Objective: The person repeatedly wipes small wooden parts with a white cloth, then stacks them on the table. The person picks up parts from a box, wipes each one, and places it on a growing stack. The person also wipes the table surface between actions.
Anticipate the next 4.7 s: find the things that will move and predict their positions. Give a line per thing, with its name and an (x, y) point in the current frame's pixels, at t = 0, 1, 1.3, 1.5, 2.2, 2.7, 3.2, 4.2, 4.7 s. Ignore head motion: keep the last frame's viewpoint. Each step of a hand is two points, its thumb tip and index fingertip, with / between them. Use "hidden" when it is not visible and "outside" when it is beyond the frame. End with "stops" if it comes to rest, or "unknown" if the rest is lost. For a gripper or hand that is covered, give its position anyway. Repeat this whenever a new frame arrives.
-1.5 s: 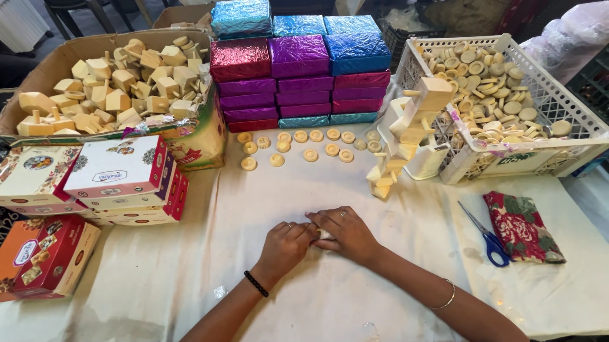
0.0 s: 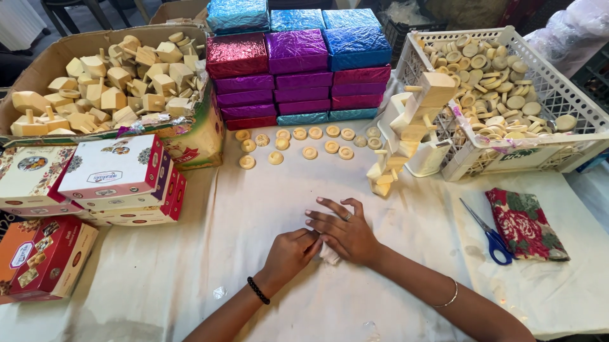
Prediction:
white cloth: (329, 253) (332, 237) (341, 230) (339, 234) (361, 209) (334, 248) stops
faceted wooden spinning top: hidden (322, 232) (330, 223) (327, 226) (336, 230) (317, 224) (366, 167) (449, 58) (446, 59)
left hand: (319, 242)/(316, 242) (307, 241)/(317, 233) (314, 234)/(310, 227) (318, 236)/(315, 228) (321, 242)/(322, 232) (301, 229)/(306, 216) (310, 226)/(312, 215) (318, 232)/(322, 216) (320, 232)/(324, 217)
right hand: (322, 237)/(308, 222) (332, 217)/(323, 217) (350, 190)/(326, 198) (338, 206)/(322, 205) (347, 199)/(352, 211) (332, 214)/(323, 202) (369, 193)/(370, 163) (439, 72)/(466, 45) (435, 72)/(462, 44)

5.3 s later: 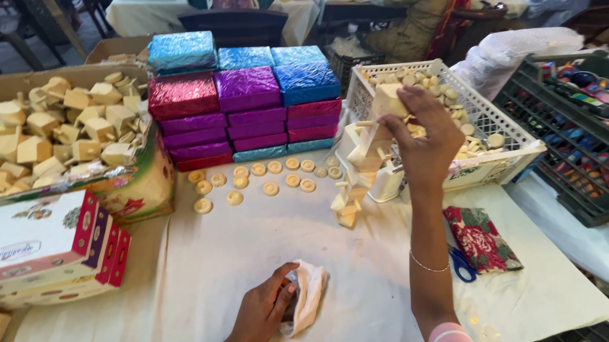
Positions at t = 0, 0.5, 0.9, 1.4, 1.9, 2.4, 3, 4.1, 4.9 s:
white cloth: (306, 296) (306, 296) (306, 296) (306, 296) (306, 296) (309, 293) (310, 297) (256, 260) (241, 248)
left hand: (292, 284)/(294, 265) (294, 286)/(297, 267) (294, 285)/(297, 268) (295, 287)/(298, 269) (297, 290)/(299, 273) (312, 315)/(304, 281) (309, 313)/(309, 307) (253, 268)/(253, 246) (232, 225)/(232, 233)
right hand: (384, 115)/(404, 90) (384, 117)/(404, 92) (380, 120)/(404, 90) (491, 105)/(445, 65) (487, 101)/(431, 74) (490, 101)/(432, 73) (492, 101)/(435, 71) (253, 271)/(227, 243) (245, 254)/(242, 249)

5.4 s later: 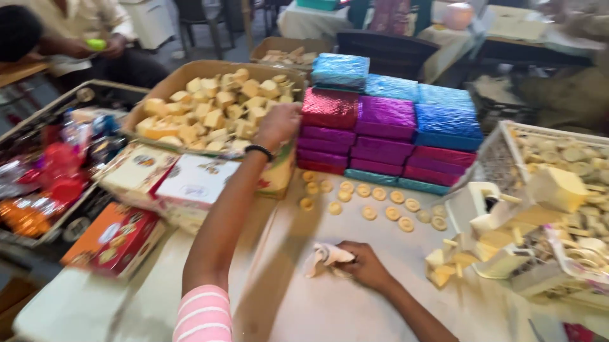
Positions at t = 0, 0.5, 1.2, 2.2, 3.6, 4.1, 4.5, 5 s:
white cloth: (327, 259) (335, 254) (339, 259) (380, 295) (379, 290) (380, 292) (380, 292) (387, 293)
small round wooden piece: hidden hidden hidden (363, 275) (360, 285) (360, 291) (372, 304) (375, 311)
left hand: (301, 119)/(301, 112) (289, 122)/(290, 115) (283, 118)/(282, 115) (353, 263)/(367, 266) (362, 289)/(362, 282) (361, 291)/(356, 295) (369, 305)/(365, 300) (369, 301)/(362, 306)
right hand: (336, 266)/(333, 260) (341, 263)/(338, 252) (350, 267)/(346, 255) (381, 289)/(383, 284) (377, 285)/(374, 282) (379, 284)/(376, 279) (384, 282)/(371, 290) (384, 289)/(404, 262)

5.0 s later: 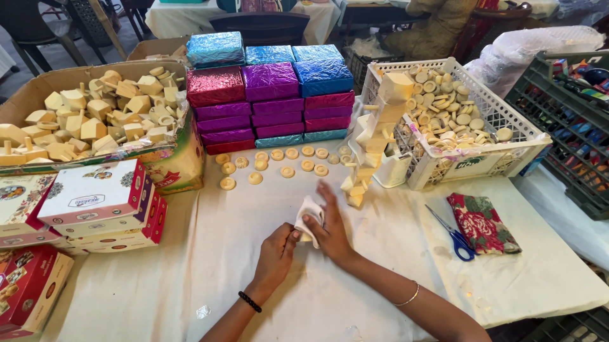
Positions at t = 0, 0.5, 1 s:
white cloth: (308, 219) (289, 235) (299, 246)
left hand: (296, 230)/(294, 239) (289, 239)/(293, 223) (292, 238)/(293, 244)
right hand: (304, 215)/(314, 188) (292, 241)/(285, 222) (300, 232)/(288, 217)

